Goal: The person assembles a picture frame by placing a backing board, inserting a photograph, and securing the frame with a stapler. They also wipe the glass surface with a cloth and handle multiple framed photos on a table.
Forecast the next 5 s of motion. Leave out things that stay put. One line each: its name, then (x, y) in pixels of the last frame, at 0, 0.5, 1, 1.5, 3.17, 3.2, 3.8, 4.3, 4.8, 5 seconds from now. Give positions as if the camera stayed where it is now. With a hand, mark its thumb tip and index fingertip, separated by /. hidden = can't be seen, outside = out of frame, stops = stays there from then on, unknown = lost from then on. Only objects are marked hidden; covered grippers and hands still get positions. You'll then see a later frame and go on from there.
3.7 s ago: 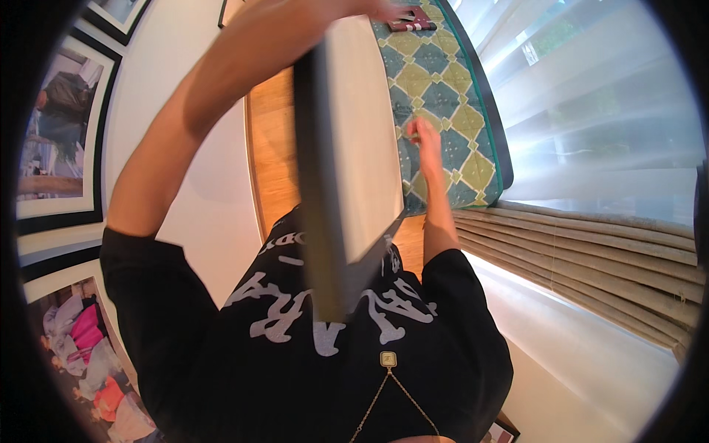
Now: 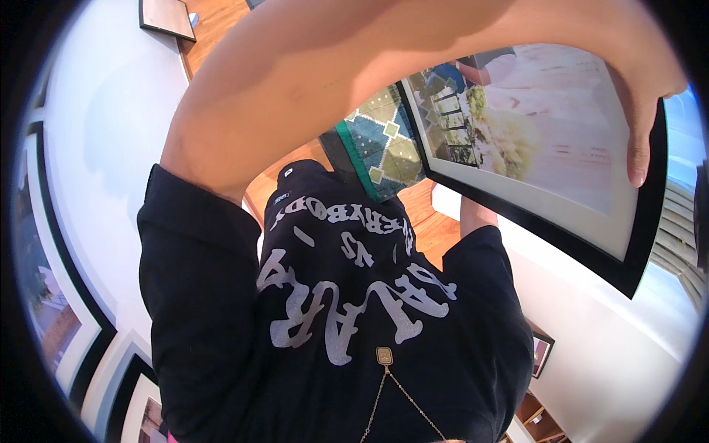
black picture frame with glass: (532, 138) (394, 157) (289, 139) (287, 131) (303, 130) stops
wooden backing board: hidden (411, 131) (289, 139) (287, 131) (303, 130) (303, 131) (304, 131) (297, 133) (305, 133) (304, 135)
left hand: (650, 131)/(623, 53) (580, 55)/outside (171, 192)/(151, 145) (170, 183)/(169, 173) (189, 180)/(198, 188) (189, 181)/(199, 188) (185, 180)/(197, 184) (176, 183)/(190, 185) stops
right hand: (480, 73)/(479, 75) (418, 102)/(412, 110) (402, 112)/(398, 116) (401, 105)/(405, 107) (409, 113)/(395, 107) (407, 113)/(394, 108) (401, 110)/(390, 104) (395, 112)/(381, 107) (400, 117)/(384, 108) (397, 118)/(383, 106)

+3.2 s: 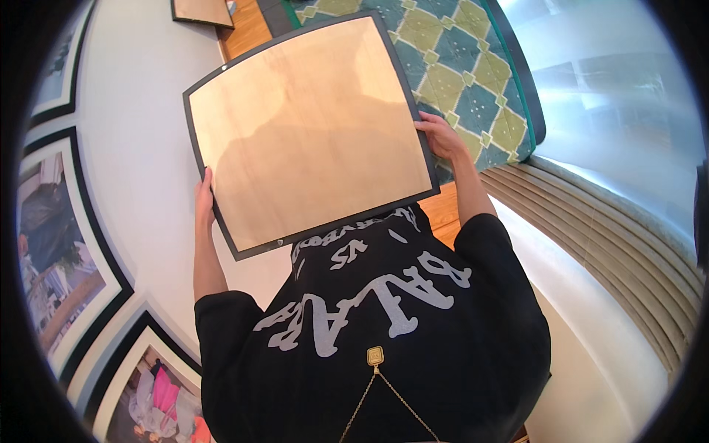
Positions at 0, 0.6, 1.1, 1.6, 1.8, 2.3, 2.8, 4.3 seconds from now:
black picture frame with glass: (310, 131) (314, 130) (318, 133) (314, 131) (314, 133) (317, 135) (315, 137) (283, 135)
wooden backing board: (310, 131) (314, 130) (307, 131) (314, 131) (314, 133) (317, 135) (306, 133) (283, 135)
left hand: (208, 166)/(218, 171) (205, 164)/(218, 167) (197, 167)/(211, 168) (194, 166)/(209, 170) (194, 168)/(209, 172) (195, 166)/(210, 170) (191, 164)/(205, 168) (143, 172)/(139, 159)
right hand: (415, 121)/(405, 113) (408, 118)/(405, 108) (399, 120)/(389, 112) (406, 124)/(393, 113) (403, 126)/(392, 111) (405, 133)/(392, 110) (402, 135)/(391, 112) (392, 99)/(392, 90)

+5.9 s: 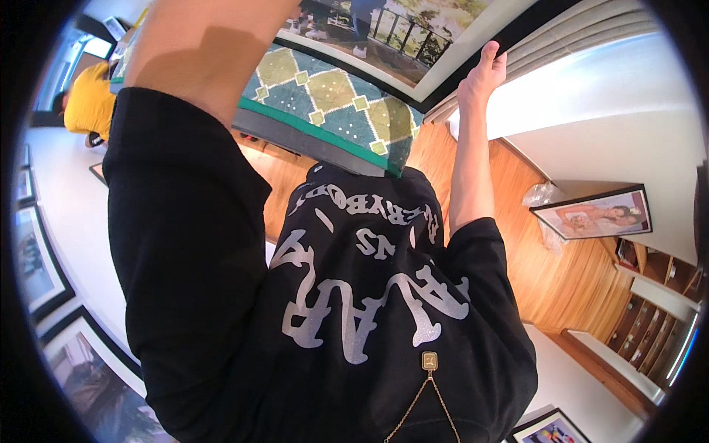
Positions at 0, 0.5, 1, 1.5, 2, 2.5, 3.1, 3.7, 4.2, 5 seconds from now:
black picture frame with glass: (421, 28) (379, 32) (383, 16) outside outside outside outside outside outside outside
couple photograph in white mat: (415, 24) (378, 29) (384, 11) outside outside hidden hidden outside outside outside
right hand: (494, 44)/(489, 47) (495, 46)/(488, 50) (497, 48)/(483, 55) outside unknown

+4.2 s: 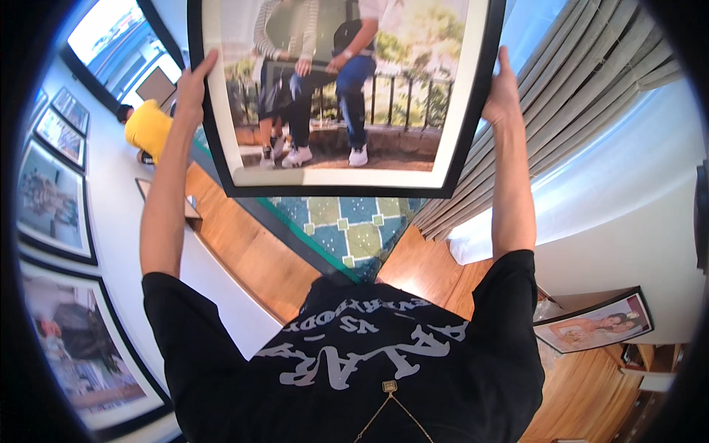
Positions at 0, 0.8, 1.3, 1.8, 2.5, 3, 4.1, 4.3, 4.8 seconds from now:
black picture frame with glass: (343, 61) (368, 114) (331, 151) (322, 188) (347, 190) (346, 175) (350, 177) (346, 173) (343, 182)
wooden backing board: hidden hidden hidden (322, 188) (347, 190) (346, 175) (350, 177) (346, 173) (343, 182)
couple photograph in white mat: (343, 61) (362, 113) hidden hidden hidden hidden hidden hidden hidden
left hand: (215, 54)/(216, 60) (262, 87)/(279, 84) (236, 109)/(245, 125) (242, 124)/(252, 122) (293, 153)/(292, 136) (291, 225)/(302, 213) (295, 222)/(306, 212) (277, 196)/(275, 180) (256, 193)/(254, 184)
right hand: (497, 47)/(459, 55) (468, 155)/(451, 150) (429, 187)/(427, 183) (421, 197)/(426, 178) (355, 212)/(361, 203) (295, 237)/(299, 235) (297, 231)/(299, 227) (358, 236)/(374, 238) (378, 249)/(385, 258)

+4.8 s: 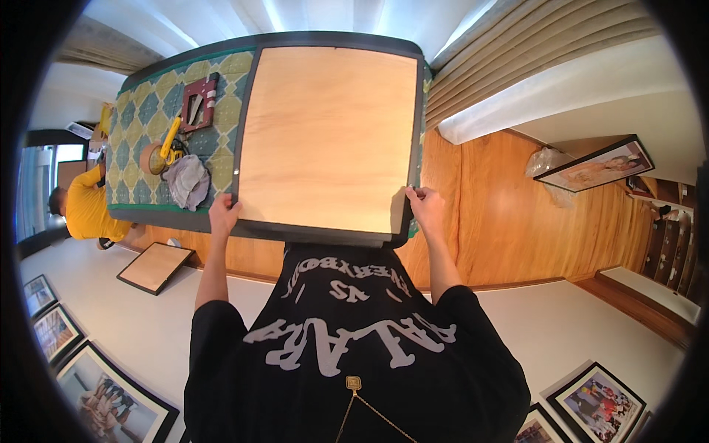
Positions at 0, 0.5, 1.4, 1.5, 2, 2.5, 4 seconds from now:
black picture frame with glass: (329, 136) (332, 138) (329, 137) (330, 134) (332, 135) (335, 136) (345, 135)
wooden backing board: (329, 136) (332, 138) (328, 138) (328, 135) (331, 135) (334, 137) (347, 128)
left hand: (240, 203)/(230, 196) (319, 67)/(323, 52) (331, 52)/(336, 50) (331, 51)/(337, 48) (240, 183)/(221, 174) (268, 168)/(237, 158) (402, 170)/(404, 155)
right hand: (409, 190)/(417, 194) (375, 61)/(383, 52) (368, 71)/(379, 58) (370, 70)/(379, 58) (415, 145)/(419, 151) (415, 134)/(408, 133) (406, 129)/(404, 124)

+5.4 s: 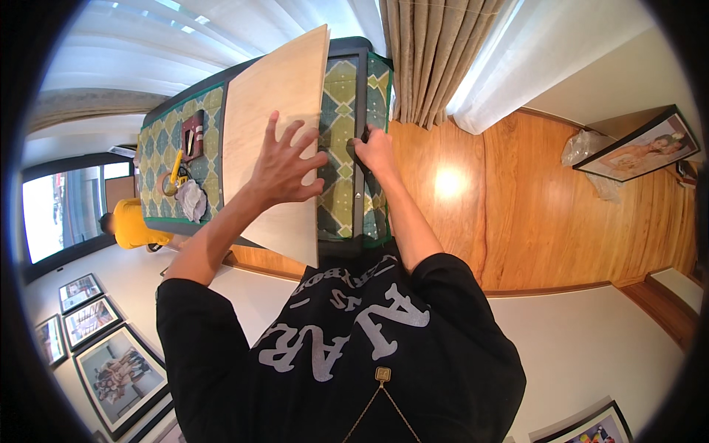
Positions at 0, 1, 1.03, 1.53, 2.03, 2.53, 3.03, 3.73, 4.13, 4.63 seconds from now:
black picture frame with glass: (327, 150) (298, 158) (298, 158) (300, 152) stops
wooden backing board: (275, 144) (167, 154) (164, 154) (148, 153) (172, 179) (201, 197) (145, 185) (158, 169) (153, 179) (153, 179)
couple photograph in white mat: hidden (198, 150) (196, 150) (190, 142) (194, 174) (293, 160) (295, 144) (311, 139) (301, 146) (299, 146)
left hand: (319, 179)/(318, 161) (164, 200)/(159, 171) (161, 200)/(156, 172) (144, 196)/(137, 172) (185, 184)/(178, 158) (171, 162)/(167, 132) (94, 184)/(98, 182) (164, 210)/(171, 208) (214, 218)/(210, 217) (174, 237)/(186, 234)
right hand: (355, 138)/(364, 132) (360, 146)/(372, 134) (361, 147)/(374, 136) (381, 159)/(390, 151) (216, 196)/(214, 184) (345, 152)/(330, 157) (375, 153)/(384, 157) (385, 201)/(404, 197) (367, 211)/(379, 207) (364, 212)/(376, 210)

